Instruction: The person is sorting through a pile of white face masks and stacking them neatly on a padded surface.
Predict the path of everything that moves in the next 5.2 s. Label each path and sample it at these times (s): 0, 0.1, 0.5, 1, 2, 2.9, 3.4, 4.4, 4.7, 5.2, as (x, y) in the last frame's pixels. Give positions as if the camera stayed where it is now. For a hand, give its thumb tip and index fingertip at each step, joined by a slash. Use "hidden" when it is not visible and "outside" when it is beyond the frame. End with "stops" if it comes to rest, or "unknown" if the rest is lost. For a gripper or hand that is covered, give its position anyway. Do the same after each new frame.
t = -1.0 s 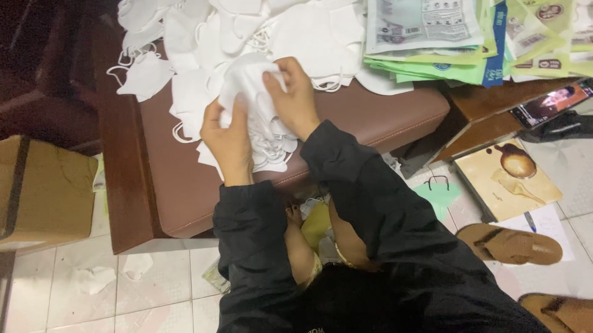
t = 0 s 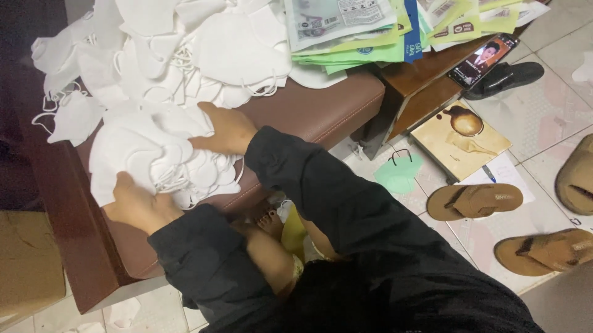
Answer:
stack of white face masks: (159, 155) (162, 153) (161, 123) (173, 117) (177, 142) (179, 143) (174, 138) (146, 143) (148, 142) (167, 139)
white folded face mask: hidden hidden hidden hidden (206, 74) (176, 98) (175, 103) (130, 127) (132, 125) hidden
white folded face mask: hidden hidden hidden hidden hidden hidden hidden (223, 97) (224, 100) (178, 100)
left hand: (115, 167)/(106, 185) (119, 164)/(107, 183) (130, 143)/(125, 142) (148, 129)/(135, 124) (146, 152)/(87, 135) (167, 135)/(89, 135) (169, 115)/(175, 120) (130, 145)/(141, 159) (132, 143)/(142, 151) (144, 132)/(156, 161)
right hand: (188, 139)/(201, 104) (185, 146)/(199, 103) (196, 115)/(203, 58) (218, 86)/(221, 59) (221, 79)/(224, 75) (185, 97)/(192, 92) (185, 98)/(192, 97) (241, 74)/(232, 72) (222, 92)/(241, 59) (199, 88)/(206, 79)

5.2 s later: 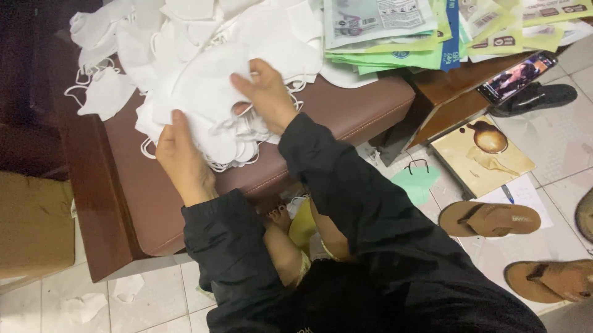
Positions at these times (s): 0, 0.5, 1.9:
stack of white face masks: (196, 122) (181, 112) (179, 115)
white folded face mask: (209, 85) (176, 95) hidden
left hand: (175, 113)/(184, 142) (165, 117)/(174, 125) (169, 113)/(164, 117)
right hand: (231, 75)/(238, 67) (251, 98)/(258, 66) (255, 94)/(260, 70)

